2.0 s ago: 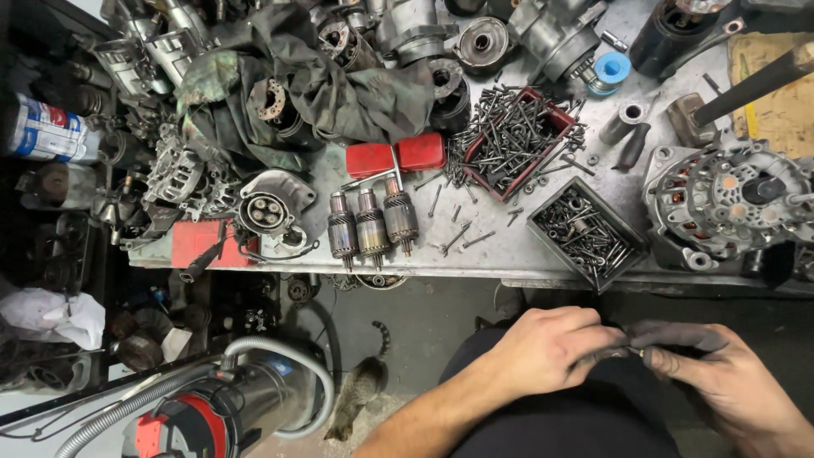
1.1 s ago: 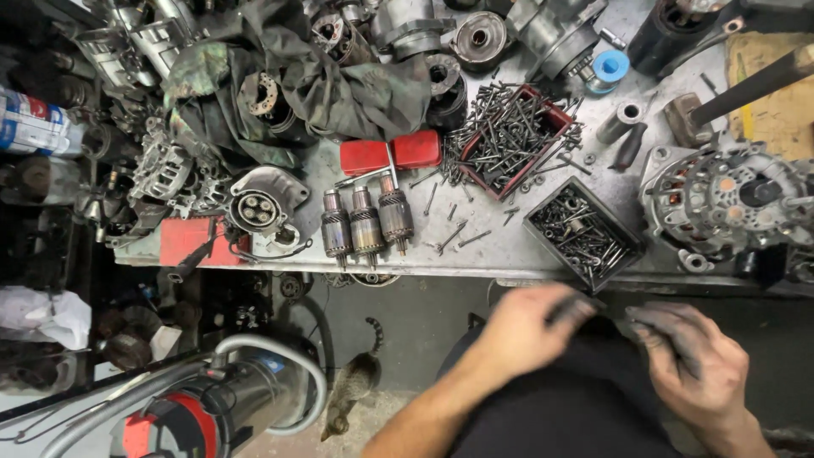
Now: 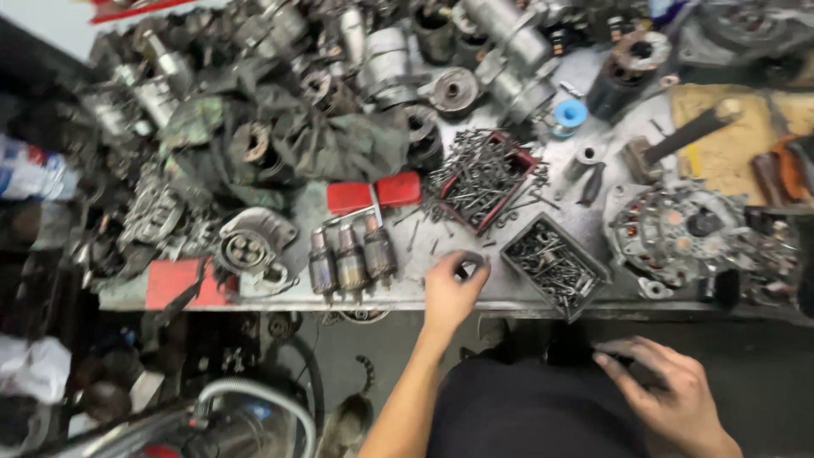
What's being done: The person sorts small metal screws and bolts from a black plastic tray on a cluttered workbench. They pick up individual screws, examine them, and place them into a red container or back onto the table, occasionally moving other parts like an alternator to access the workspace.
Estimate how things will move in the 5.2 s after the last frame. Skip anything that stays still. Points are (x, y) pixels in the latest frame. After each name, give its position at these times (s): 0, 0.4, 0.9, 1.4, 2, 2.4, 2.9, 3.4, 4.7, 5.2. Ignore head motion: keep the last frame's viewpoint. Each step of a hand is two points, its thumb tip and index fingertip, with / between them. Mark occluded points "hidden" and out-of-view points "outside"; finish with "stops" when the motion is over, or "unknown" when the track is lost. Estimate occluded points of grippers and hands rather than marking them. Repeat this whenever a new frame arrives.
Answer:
left hand: (485, 270)/(482, 261) (545, 330)/(546, 312) (592, 335)/(593, 320) (581, 329)/(580, 316) (586, 337)/(587, 325) (607, 342)/(607, 330) (604, 344)/(610, 334) (598, 348)/(605, 338) (578, 353)/(586, 338) (581, 346)/(584, 334)
right hand: (604, 368)/(605, 349) (594, 343)/(593, 328) (625, 348)/(628, 340) (618, 348)/(624, 336) (612, 344)/(607, 334) (618, 342)/(620, 342) (608, 344)/(616, 333) (612, 339)/(613, 349) (593, 347)/(607, 341) (602, 348)/(602, 331)

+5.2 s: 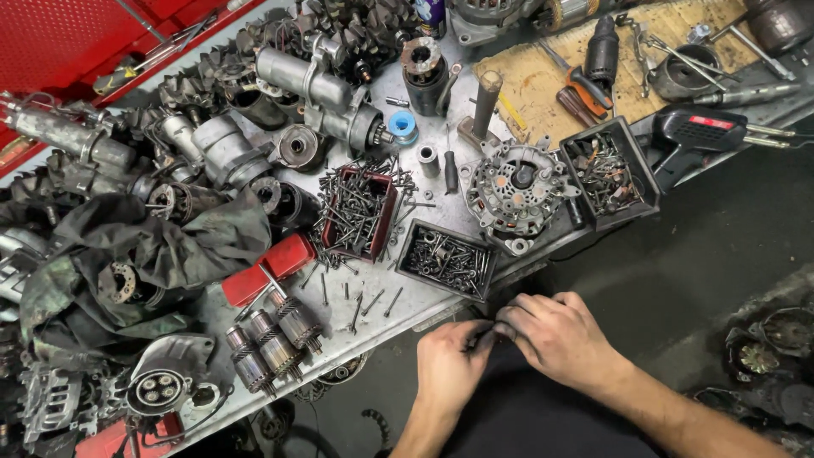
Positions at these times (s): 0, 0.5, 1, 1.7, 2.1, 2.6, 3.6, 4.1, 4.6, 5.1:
left hand: (489, 340)/(487, 327) (493, 342)/(495, 325) (504, 349)/(513, 339) (492, 336)/(487, 325) (494, 345)/(493, 333) (484, 319)/(491, 349) (470, 256)/(464, 250) (459, 250)/(456, 250) (454, 252)/(452, 248) (459, 263)/(439, 251)
right hand: (508, 332)/(501, 317) (510, 326)/(509, 312) (534, 344)/(513, 325) (512, 327)/(511, 315) (522, 337)/(515, 329) (527, 343)/(506, 323) (539, 345)/(526, 327) (543, 344)/(532, 328) (535, 346)/(525, 331) (535, 347)/(526, 330)

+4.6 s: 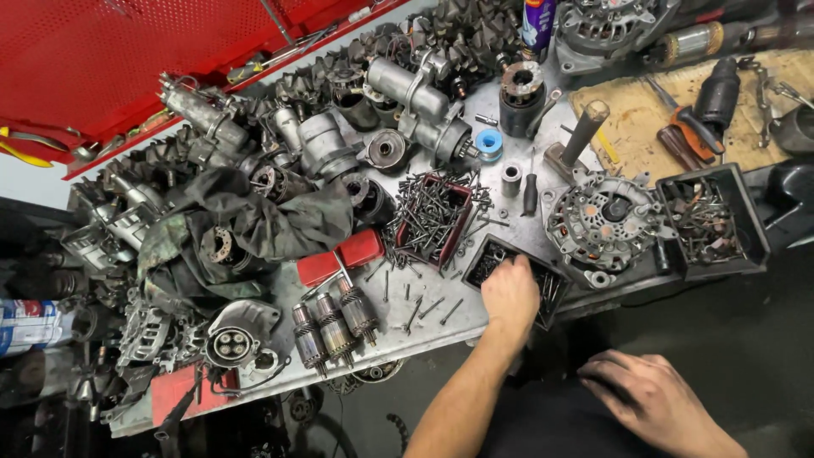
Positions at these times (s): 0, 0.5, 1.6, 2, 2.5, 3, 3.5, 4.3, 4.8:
long thin metal screw: hidden hidden (556, 331) (559, 333) (549, 346) (547, 357) (548, 355) (479, 341) (448, 334)
left hand: (519, 277)/(519, 272) (525, 289)/(507, 272) (536, 334)/(547, 334) (540, 335)/(550, 339) (534, 351)/(543, 347) (532, 360)/(542, 358) (533, 358)/(544, 360) (496, 354)/(498, 351) (432, 352)/(439, 356)
right hand: (593, 390)/(584, 372) (593, 391)/(585, 371) (577, 343)/(578, 327) (576, 343)/(569, 328) (568, 355)/(563, 337) (566, 371)/(567, 356) (563, 364)/(559, 352) (547, 359)/(545, 346) (468, 351)/(467, 346)

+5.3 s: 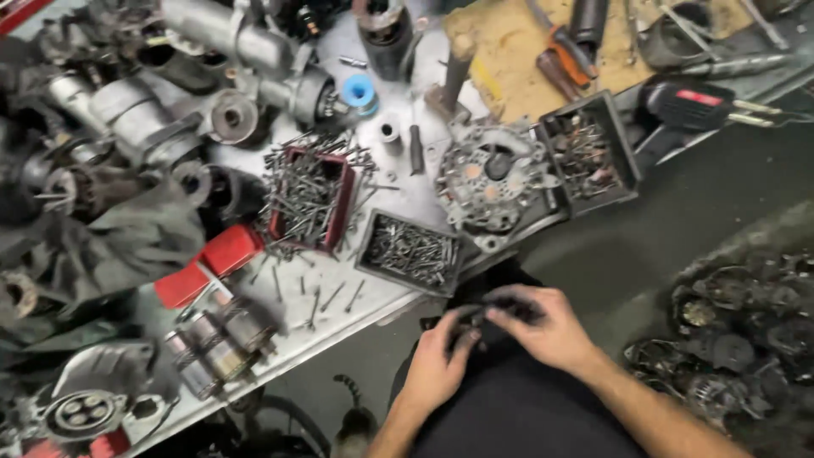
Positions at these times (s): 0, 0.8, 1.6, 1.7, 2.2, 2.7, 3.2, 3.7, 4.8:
black tray of mixed copper and metal parts: (586, 153) (582, 158) (589, 150) (590, 151) (584, 155) (587, 156) (608, 135) (618, 128) (642, 108)
left hand: (472, 336)/(475, 315) (566, 258)/(561, 224) (584, 245)/(564, 217) (583, 246)/(563, 219) (583, 244)/(561, 219) (575, 211)/(538, 216) (594, 208)/(592, 219) (645, 233)/(644, 197) (651, 182)/(624, 138)
right hand: (496, 314)/(494, 296) (612, 177)/(608, 176) (608, 176)/(602, 166) (612, 157)/(616, 150) (612, 154)/(605, 153) (610, 166)/(621, 123) (634, 196)/(630, 168) (602, 273)/(582, 240) (658, 129)/(656, 115)

